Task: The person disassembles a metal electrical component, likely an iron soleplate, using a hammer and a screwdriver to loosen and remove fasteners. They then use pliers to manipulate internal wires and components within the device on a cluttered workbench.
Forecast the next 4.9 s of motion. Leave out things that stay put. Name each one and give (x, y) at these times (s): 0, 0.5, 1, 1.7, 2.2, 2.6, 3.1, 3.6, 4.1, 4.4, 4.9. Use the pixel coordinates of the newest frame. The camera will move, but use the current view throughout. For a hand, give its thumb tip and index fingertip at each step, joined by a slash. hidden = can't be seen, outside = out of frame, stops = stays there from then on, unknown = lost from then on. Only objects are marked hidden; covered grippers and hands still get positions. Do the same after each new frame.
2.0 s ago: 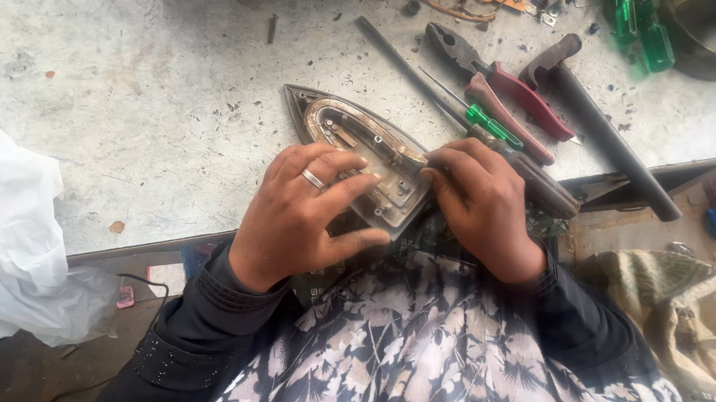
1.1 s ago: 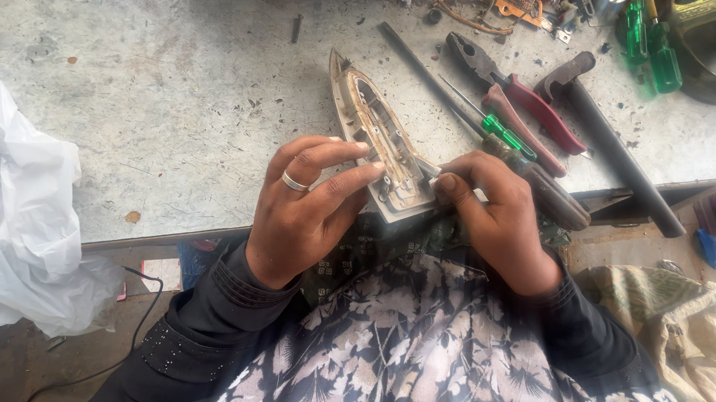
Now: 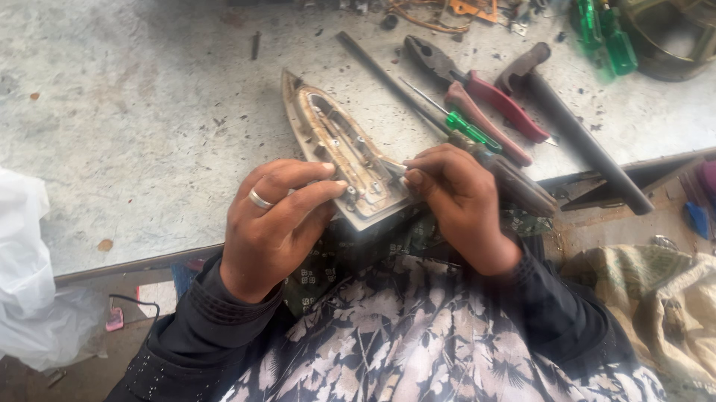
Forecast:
metal iron soleplate: (340, 154) (364, 162) (358, 184) (358, 184) (358, 184) (358, 184) (315, 192) stops
pliers with red and pink handles: (468, 92) (468, 92) (460, 80) (503, 41) (438, 239) (476, 180) (399, 229) (387, 232) (376, 233) (378, 235) (384, 240)
large dark-handled screwdriver: (452, 136) (452, 136) (452, 136) (452, 136) (452, 136) (418, 116) (404, 129) (398, 139) (394, 134) (362, 53) (354, 47)
small green screwdriver: (454, 118) (454, 118) (454, 118) (454, 118) (454, 118) (454, 118) (454, 118) (454, 118) (454, 118) (427, 54) (410, 49)
left hand: (336, 202)/(337, 186) (344, 227)/(343, 209) (340, 226)/(325, 204) (347, 218)/(334, 179) (340, 207)/(321, 174) (328, 188)/(319, 176) (349, 162)/(343, 152) (349, 143)/(362, 122) (384, 140)/(378, 122) (349, 59)/(342, 45) (371, 141)/(357, 129)
right hand: (411, 175)/(411, 168) (408, 173)/(415, 164) (481, 114)/(495, 100) (549, 75)/(539, 41) (480, 257)/(448, 236) (500, 200)/(486, 167) (423, 244)/(411, 221) (409, 253)/(397, 228) (404, 252)/(387, 225) (404, 257)/(387, 228) (398, 290)/(395, 225)

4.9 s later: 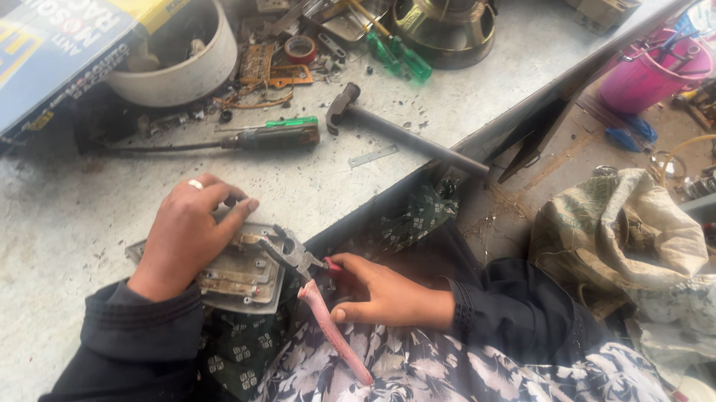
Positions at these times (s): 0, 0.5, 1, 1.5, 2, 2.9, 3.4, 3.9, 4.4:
pliers with red and pink handles: (315, 279) (314, 277) (319, 269) (324, 268) (326, 270) (323, 259) (325, 250) (337, 249) (339, 251)
left hand: (253, 206)/(242, 202) (258, 201)/(233, 210) (259, 200)/(237, 208) (242, 186)/(220, 204) (233, 189)/(212, 207) (233, 204)/(210, 222) (234, 203)/(213, 220) (238, 199)/(218, 210) (234, 197)/(216, 216)
right hand: (334, 317)/(329, 262) (326, 337)/(330, 262) (336, 318)/(336, 255) (334, 327)/(338, 251) (333, 332)/(339, 252) (339, 291)/(334, 239) (337, 275)/(337, 233) (360, 274)/(345, 245) (341, 267)/(342, 236)

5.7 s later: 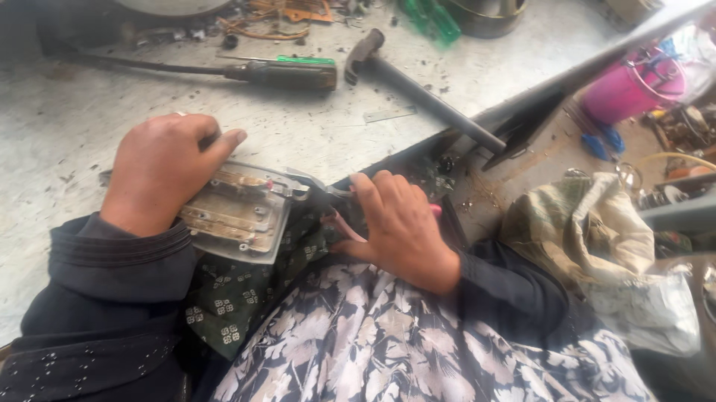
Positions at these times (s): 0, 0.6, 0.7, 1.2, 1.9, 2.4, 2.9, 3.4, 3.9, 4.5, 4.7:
pliers with red and pink handles: (345, 205) (341, 190) (341, 190) (346, 185) (347, 195) (346, 202) (337, 201) (331, 230) (330, 229) (326, 239) (326, 237)
left hand: (238, 137)/(211, 151) (236, 132)/(211, 146) (236, 132)/(209, 147) (237, 129)/(212, 137) (238, 131)/(211, 147) (238, 134)/(213, 139) (226, 129)/(199, 150) (228, 135)/(202, 150) (230, 135)/(205, 152) stops
right hand: (335, 247)/(356, 174) (338, 231)/(351, 159) (337, 223)/(349, 155) (351, 186)/(350, 153) (358, 209)/(348, 164) (349, 219)/(351, 168) (341, 221)/(342, 174) (332, 251)/(333, 207) (343, 248)/(333, 212) (340, 269)/(331, 218) (339, 266)/(329, 211)

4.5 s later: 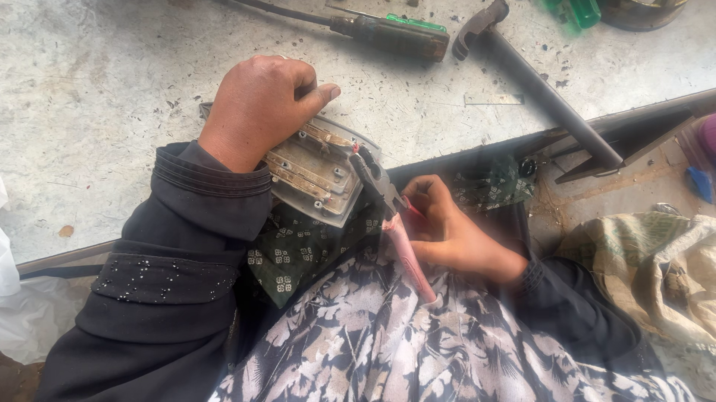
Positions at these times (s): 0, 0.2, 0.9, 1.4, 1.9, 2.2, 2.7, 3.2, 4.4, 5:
metal iron soleplate: (298, 163) (296, 164) (290, 167) (289, 168) (300, 168) (303, 167) (296, 167) (283, 167) (303, 157) (303, 158)
pliers with red and pink handles: (396, 214) (396, 212) (391, 215) (396, 210) (410, 211) (415, 209) (400, 213) (401, 218) (420, 205) (423, 203)
right hand: (405, 248)/(404, 194) (405, 245)/(403, 188) (390, 255)/(396, 192) (395, 237)/(403, 182) (413, 244)/(403, 191) (417, 246)/(398, 209) (422, 241)/(387, 204) (398, 242)/(398, 196) (433, 191)/(411, 221) (496, 162)/(403, 207)

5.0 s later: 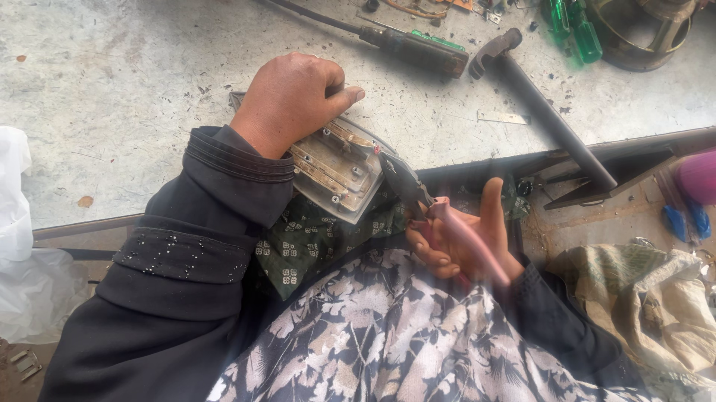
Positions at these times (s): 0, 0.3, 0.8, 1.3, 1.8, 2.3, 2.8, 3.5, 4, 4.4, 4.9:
pliers with red and pink handles: (430, 212) (428, 211) (427, 214) (434, 210) (438, 212) (440, 206) (430, 215) (412, 217) (406, 224) (578, 185) (413, 230)
left hand: (358, 93)/(327, 102) (357, 94)/(326, 103) (356, 93)/(325, 100) (359, 95)/(329, 102) (359, 94)/(328, 103) (360, 95)/(332, 99) (358, 96)/(331, 97) (356, 93)/(327, 98) (362, 96)/(328, 102) (359, 111)/(337, 112) (358, 109)/(336, 106)
right hand: (504, 178)/(410, 214) (473, 197)/(415, 205) (445, 224)/(413, 208) (443, 202)/(416, 215) (446, 198)/(418, 212) (476, 201)/(429, 216) (438, 234)/(422, 212) (413, 240)/(409, 206) (396, 240)/(403, 206) (562, 204)/(557, 189) (430, 251)/(418, 210)

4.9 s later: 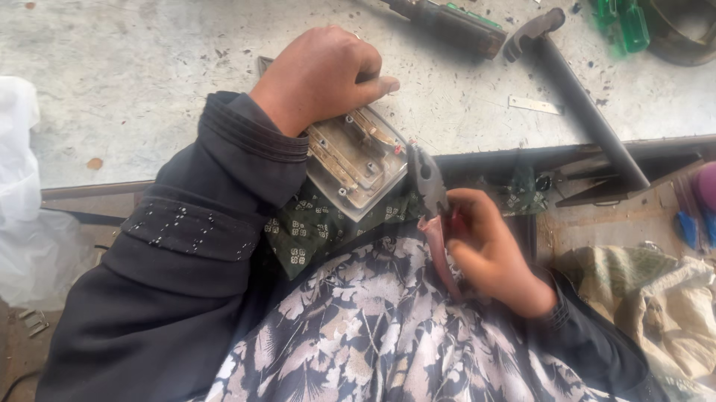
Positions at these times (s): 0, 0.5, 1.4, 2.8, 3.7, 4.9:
pliers with red and pink handles: (436, 219) (429, 227) (427, 220) (507, 158) (453, 88) (453, 88)
left hand: (393, 84)/(369, 79) (396, 89)/(366, 88) (394, 85)/(360, 87) (392, 87)/(365, 75) (377, 168)/(386, 154) (378, 162)/(384, 150)
right hand: (450, 242)/(443, 199) (441, 245)/(440, 206) (424, 249)/(419, 207) (483, 177)/(526, 130) (393, 185)/(399, 159) (399, 172)/(407, 156)

